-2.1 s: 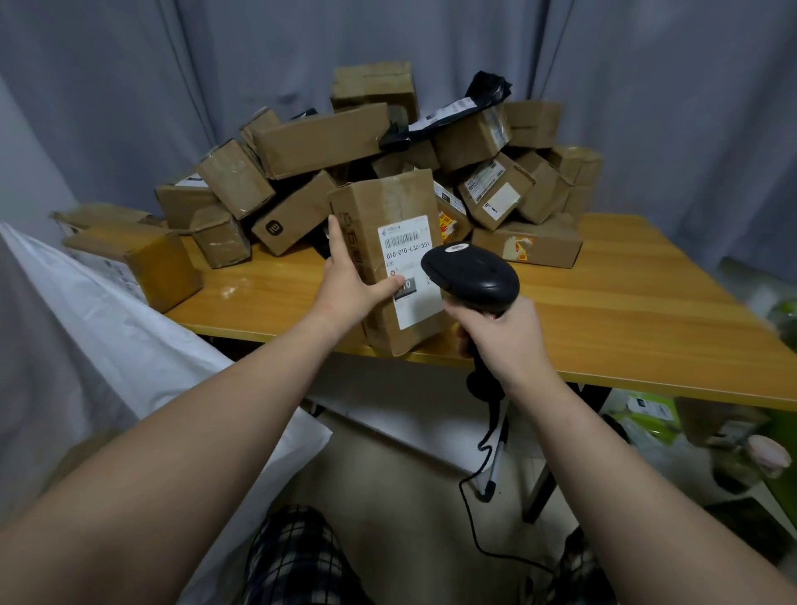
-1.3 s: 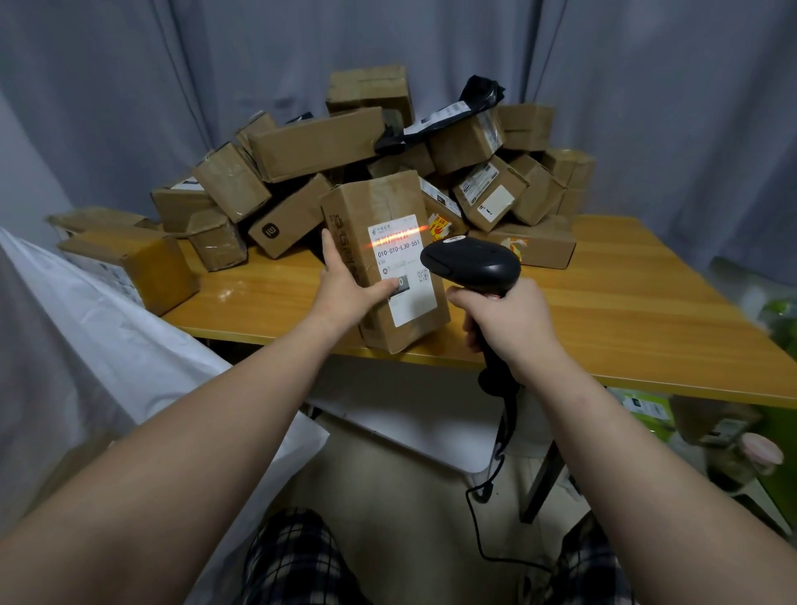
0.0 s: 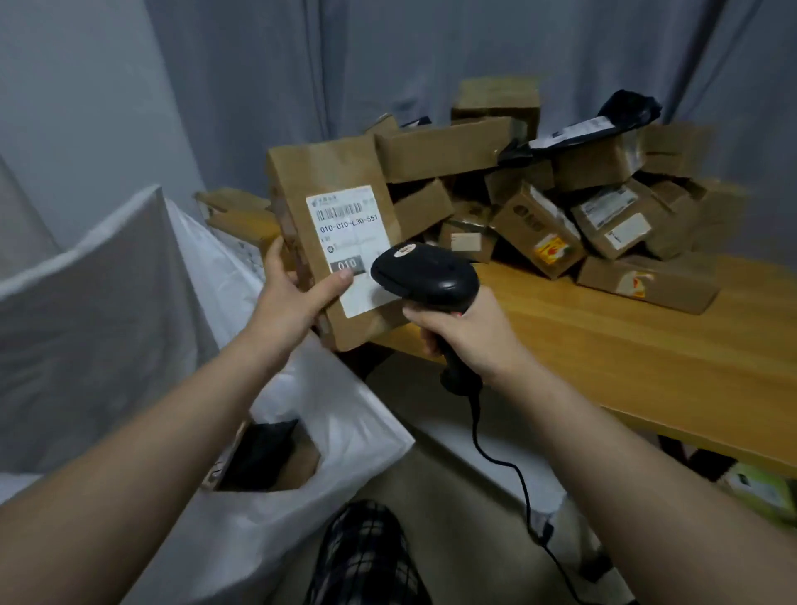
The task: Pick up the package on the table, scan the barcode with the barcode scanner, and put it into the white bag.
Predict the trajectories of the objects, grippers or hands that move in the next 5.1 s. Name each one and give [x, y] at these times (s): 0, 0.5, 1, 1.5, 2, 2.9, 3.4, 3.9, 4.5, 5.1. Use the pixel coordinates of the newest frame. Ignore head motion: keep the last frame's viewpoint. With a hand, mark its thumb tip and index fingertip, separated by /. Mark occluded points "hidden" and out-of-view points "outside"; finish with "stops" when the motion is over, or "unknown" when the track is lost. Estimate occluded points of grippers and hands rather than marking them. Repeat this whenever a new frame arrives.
black barcode scanner: [430, 284] [323, 345] [337, 389] [355, 313] [394, 297] [552, 320] [657, 370] [670, 382] [664, 361] [655, 342]
brown box with printed side and white label: [339, 241] [220, 353] [213, 383] [238, 387] [242, 443] stops
small box with yellow tape: [245, 237] [245, 237] [245, 237] [245, 237] [274, 234] [449, 291] [508, 317] [530, 315] [534, 309] [529, 304]
left hand: [350, 270]/[285, 233] [222, 405]/[183, 337] [242, 391]/[213, 349] [267, 409]/[236, 379] [294, 253]/[279, 238] [460, 289]/[469, 257] [521, 312]/[523, 266] [532, 315]/[516, 244] [545, 337]/[499, 290] [543, 327]/[500, 291]
right hand: [406, 313]/[415, 321] [309, 368]/[316, 366] [333, 412]/[346, 382] [361, 339]/[362, 339] [388, 328]/[397, 325] [515, 326]/[531, 317] [610, 381]/[623, 372] [625, 390]/[633, 382] [620, 371]/[629, 391] [614, 353]/[623, 380]

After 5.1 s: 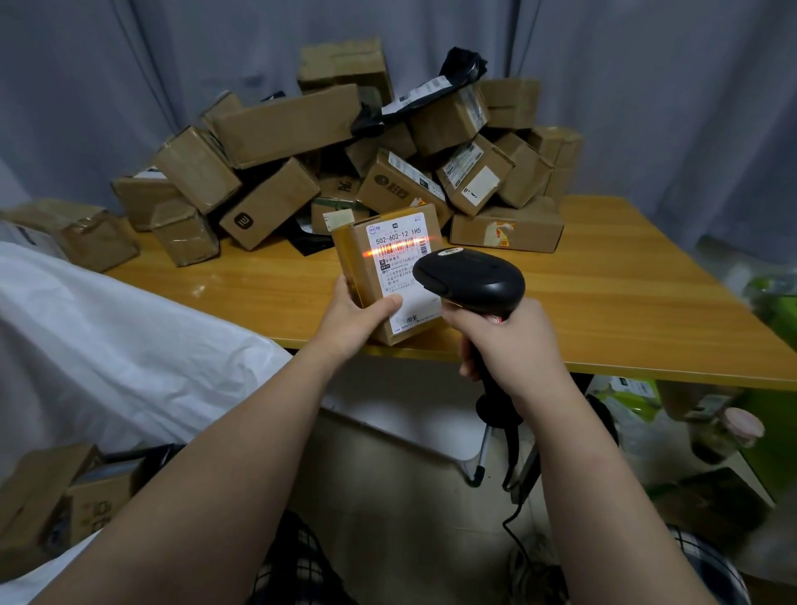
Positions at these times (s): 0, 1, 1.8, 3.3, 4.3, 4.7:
black barcode scanner: [473, 288] [467, 295] [459, 261] [290, 339] [499, 229] [497, 241]
small box with yellow tape: [392, 273] [385, 265] [375, 253] hidden hidden hidden
box with green tape and red-yellow sticker: [402, 186] [402, 186] [402, 186] [402, 186] [411, 193] [394, 222]
left hand: [399, 293]/[360, 266] [392, 283]/[359, 267] [381, 269]/[337, 253] [186, 356]/[175, 338] [400, 162]/[360, 178] [367, 183]/[330, 180]
right hand: [442, 306]/[453, 330] [443, 323]/[450, 332] [430, 287]/[438, 304] [272, 364]/[283, 346] [479, 225]/[474, 239] [472, 246]/[472, 249]

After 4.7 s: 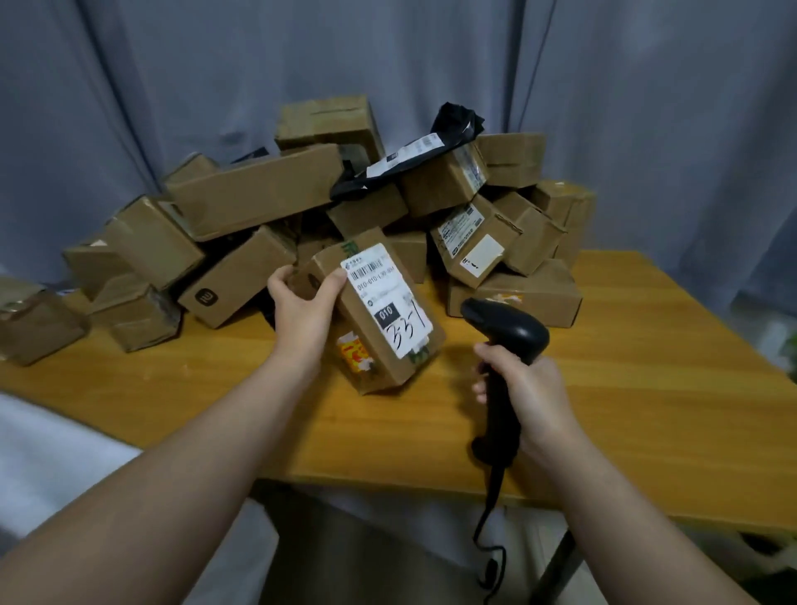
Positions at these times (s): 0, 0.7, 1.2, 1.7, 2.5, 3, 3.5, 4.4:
black barcode scanner: [504, 342] [488, 428] [454, 424] [453, 423] [80, 458] [124, 494] [388, 255] [516, 107]
box with green tape and red-yellow sticker: [376, 309] [390, 390] [377, 374] [374, 372] outside outside hidden hidden
left hand: [342, 265]/[299, 259] [408, 446]/[346, 343] [401, 408]/[343, 342] [398, 406]/[341, 345] outside outside [271, 314]/[249, 284] [405, 143]/[399, 144]
right hand: [473, 347]/[474, 350] [432, 458]/[458, 401] [411, 448]/[420, 463] [414, 444]/[420, 461] [42, 511]/[76, 508] [98, 536]/[139, 523] [366, 281]/[384, 290] [502, 130]/[511, 137]

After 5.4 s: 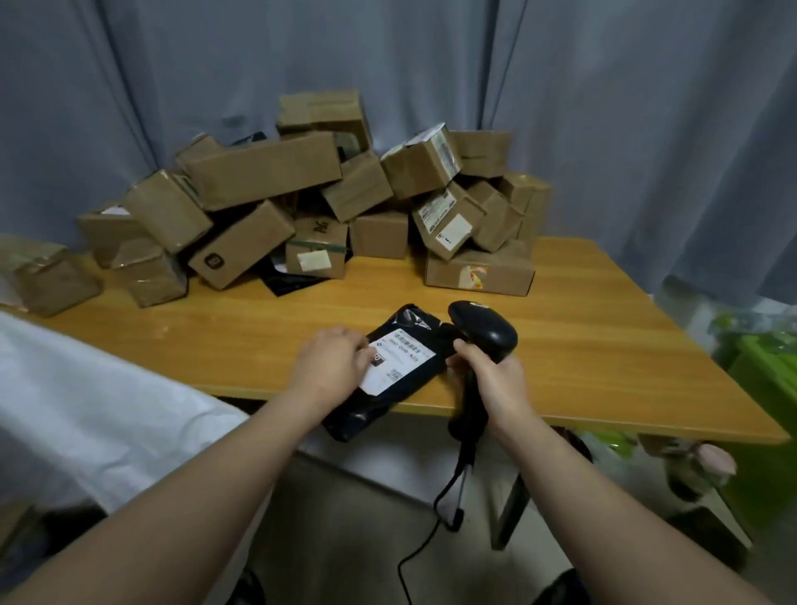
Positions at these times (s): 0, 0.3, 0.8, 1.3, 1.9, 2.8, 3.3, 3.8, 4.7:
black barcode scanner: [482, 339] [460, 358] [464, 353] [449, 337] [444, 334] [158, 414] [124, 404] [138, 383] [356, 154]
black plastic mailer with white label: [390, 368] [381, 369] [356, 312] [364, 331] [359, 325] [5, 496] outside outside hidden
left hand: [374, 346]/[364, 342] [363, 351]/[327, 340] [353, 329]/[335, 317] [361, 354]/[343, 331] [357, 346]/[339, 328] [1, 512]/outside outside [45, 441]/[28, 447] [290, 187]/[293, 125]
right hand: [456, 343]/[453, 347] [437, 359]/[436, 384] [444, 349]/[438, 364] [425, 349]/[432, 372] [420, 349]/[426, 367] [145, 444]/[163, 442] [112, 431]/[127, 426] [125, 408]/[136, 405] [344, 171]/[353, 172]

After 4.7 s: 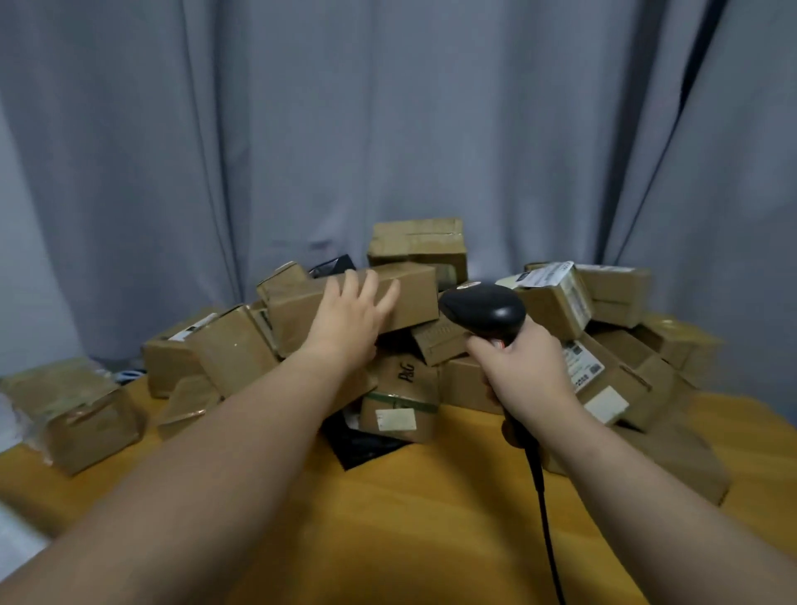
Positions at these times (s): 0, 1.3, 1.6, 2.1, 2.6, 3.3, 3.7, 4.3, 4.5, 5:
black barcode scanner: [484, 317] outside outside [663, 598] outside outside outside outside outside outside
long cardboard box with 15H label: [354, 307] [500, 585] outside outside [496, 568] outside [652, 585] outside outside outside
left hand: [381, 337]/[396, 268] [478, 593]/[398, 518] outside/[491, 520] outside/[494, 527] [433, 551]/[372, 467] [651, 483]/[598, 381] [613, 433]/[578, 374] [700, 494]/[631, 425] outside/[662, 482] outside
right hand: [467, 338]/[477, 338] outside outside outside/[618, 575] outside outside outside outside outside outside

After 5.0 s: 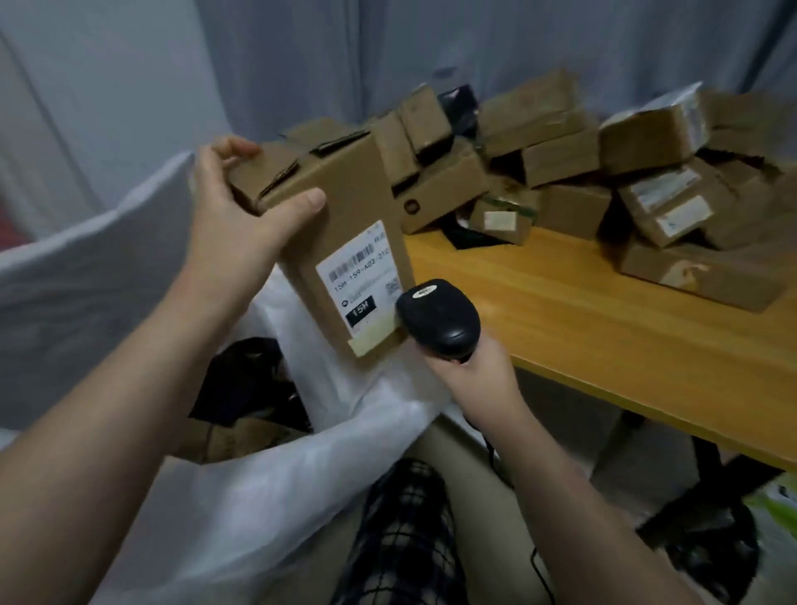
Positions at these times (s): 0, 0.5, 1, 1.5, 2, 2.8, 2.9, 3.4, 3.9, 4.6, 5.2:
black barcode scanner: [438, 322] [410, 353] [439, 315] [499, 302] [736, 256] outside outside [752, 336] [685, 351] [748, 336] [728, 346]
long cardboard box with 15H label: [334, 243] [276, 330] [330, 371] hidden hidden hidden hidden hidden hidden hidden hidden
flat box with two labels and handwriting: [675, 202] [675, 202] [675, 202] [675, 202] [675, 202] [638, 204] [626, 214] [578, 317] [566, 327] [581, 284] [578, 277]
left hand: [318, 189]/[259, 147] [270, 291]/[215, 273] [333, 373]/[314, 342] [382, 273]/[388, 264] [590, 252]/[586, 238] [677, 221]/[667, 161] [665, 229]/[659, 167] [592, 376]/[627, 321] [575, 313]/[572, 331] [574, 344]/[552, 297] [574, 339]/[547, 289]
right hand: [414, 347]/[430, 340] [414, 385]/[412, 377] [433, 352]/[442, 353] [479, 330]/[488, 333] [692, 269]/[705, 270] outside [786, 245]/[782, 255] [708, 334]/[710, 341] [642, 349]/[658, 343] [695, 335]/[706, 364] [682, 344]/[679, 367]

